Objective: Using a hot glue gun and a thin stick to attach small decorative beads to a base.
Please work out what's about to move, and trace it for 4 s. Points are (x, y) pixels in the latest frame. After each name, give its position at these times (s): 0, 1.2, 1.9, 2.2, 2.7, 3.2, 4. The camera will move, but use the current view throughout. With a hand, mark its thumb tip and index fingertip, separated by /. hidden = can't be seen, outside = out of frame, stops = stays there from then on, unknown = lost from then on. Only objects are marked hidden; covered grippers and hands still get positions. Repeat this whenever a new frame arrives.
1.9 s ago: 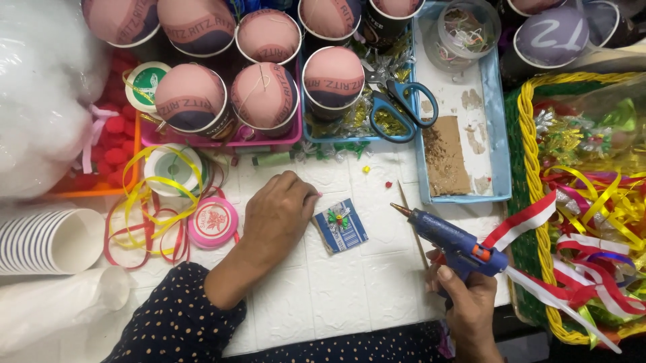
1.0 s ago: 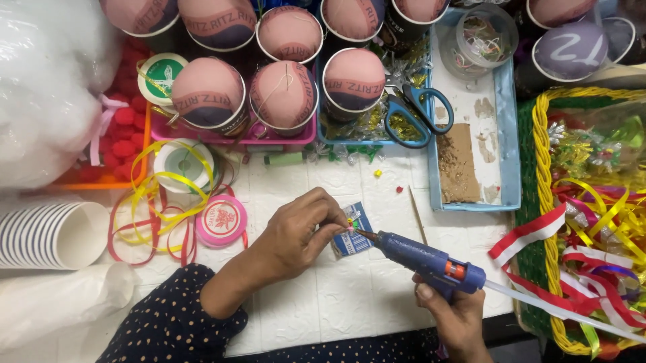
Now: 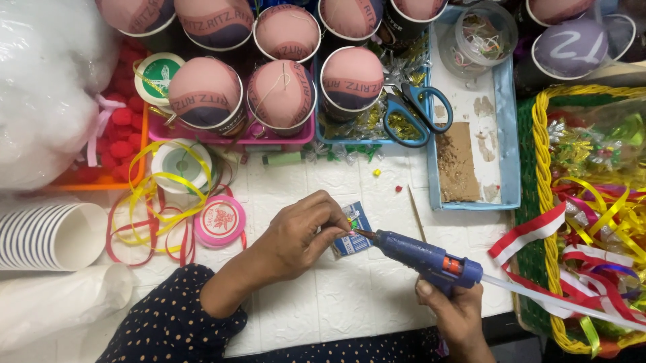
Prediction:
blue hot glue gun: (430, 261) (514, 178) (511, 174) stops
thin wooden stick: (418, 222) (418, 222) (418, 222) (418, 222) (418, 212) (418, 214) (425, 242)
left hand: (345, 228)/(345, 231) (329, 228)/(330, 230) (334, 226)/(332, 230) (332, 226)/(331, 229) (333, 226)/(332, 232) (334, 226)/(332, 234) (337, 223)/(332, 230)
right hand: (420, 282)/(418, 286) (513, 207)/(501, 206) (456, 249)/(459, 233) (375, 253)/(369, 230) (414, 241)/(422, 245) (431, 243)/(412, 231) (424, 237)/(398, 242)

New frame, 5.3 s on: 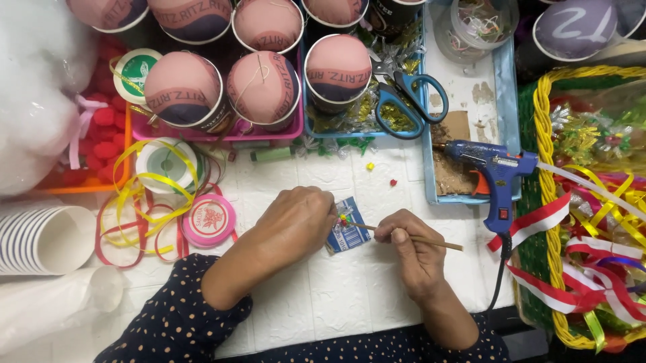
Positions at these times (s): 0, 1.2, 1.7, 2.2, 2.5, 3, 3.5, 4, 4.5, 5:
thin wooden stick: (406, 236) (409, 238) (407, 241) (415, 244) (409, 246) (392, 243) (392, 239) (399, 238) (392, 238) (390, 239)
left hand: (330, 213)/(319, 224) (328, 222)/(324, 222) (325, 219)/(324, 219) (328, 219)/(333, 220) (329, 220)/(330, 222) (330, 225)/(329, 219) stops

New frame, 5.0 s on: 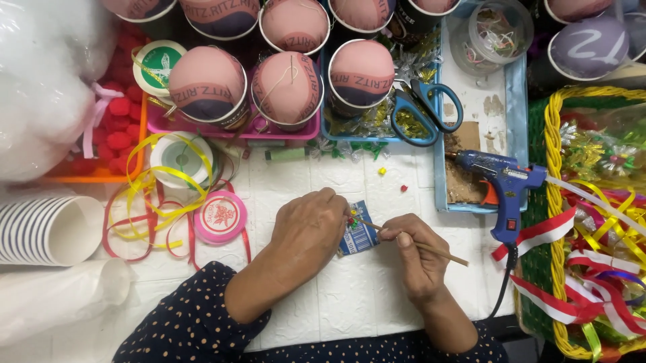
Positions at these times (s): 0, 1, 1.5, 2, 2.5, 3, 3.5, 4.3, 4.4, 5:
thin wooden stick: (414, 243) (413, 243) (410, 235) (386, 178) (391, 189) (401, 186) (389, 184) stops
green and silver tinsel flower with beads: (353, 218) (353, 217) (350, 208) (334, 192) (328, 192) (326, 198) stops
small blue printed card: (357, 230) (357, 230) (357, 230) (341, 200) (335, 201) stops
left hand: (338, 214)/(338, 217) (339, 214)/(340, 215) (336, 200)/(335, 197) (326, 224)/(322, 160) (329, 207)/(327, 175) (327, 207)/(326, 186) (321, 209)/(323, 188) (324, 204)/(323, 191) stops
right hand: (403, 234)/(382, 236) (403, 235)/(383, 235) (399, 225)/(376, 226) (359, 172)/(358, 194) (368, 177)/(357, 198) (379, 175)/(366, 191) (372, 175)/(360, 193) (368, 172)/(359, 195) stops

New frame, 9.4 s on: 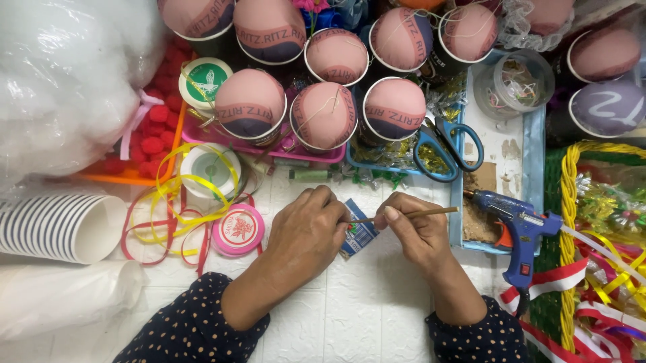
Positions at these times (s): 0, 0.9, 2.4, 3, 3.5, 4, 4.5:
thin wooden stick: (404, 215) (403, 214) (419, 218) (418, 219) (408, 218) (400, 218) (430, 212)
right hand: (386, 205)/(376, 225) (387, 202)/(375, 224) (402, 206)/(390, 227) (402, 207)/(391, 230) (391, 207)/(383, 231) (387, 206)/(378, 230) (421, 201)/(398, 219)

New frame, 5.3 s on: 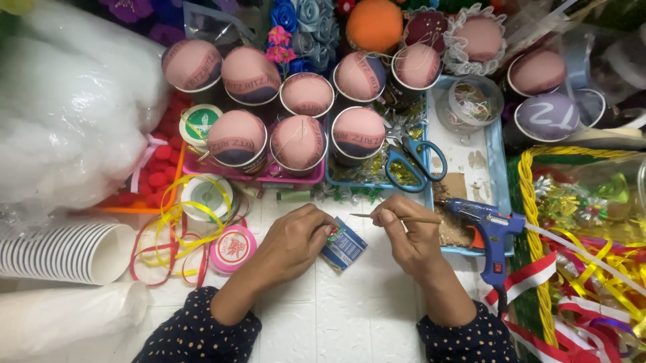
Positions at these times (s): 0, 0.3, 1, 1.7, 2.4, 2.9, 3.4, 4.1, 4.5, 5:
thin wooden stick: (396, 218) (412, 226) (343, 224) (338, 220) (338, 220) (338, 220) (338, 220) hidden hidden hidden
green and silver tinsel flower with beads: (334, 232) (349, 246) (342, 243) (348, 233) stops
left hand: (327, 226)/(333, 225) (338, 247)/(339, 234) (331, 244)/(331, 241) (333, 234)/(334, 231) (341, 231)/(344, 236) (338, 229)/(340, 234) stops
right hand: (384, 208)/(370, 220) (400, 216)/(397, 233) (360, 226)/(361, 223) (361, 224)/(364, 238) (366, 219)/(357, 225) (353, 230)/(354, 232) (352, 227)/(350, 232) (353, 224)/(350, 230) (356, 225)/(351, 234) (356, 230)/(351, 240)

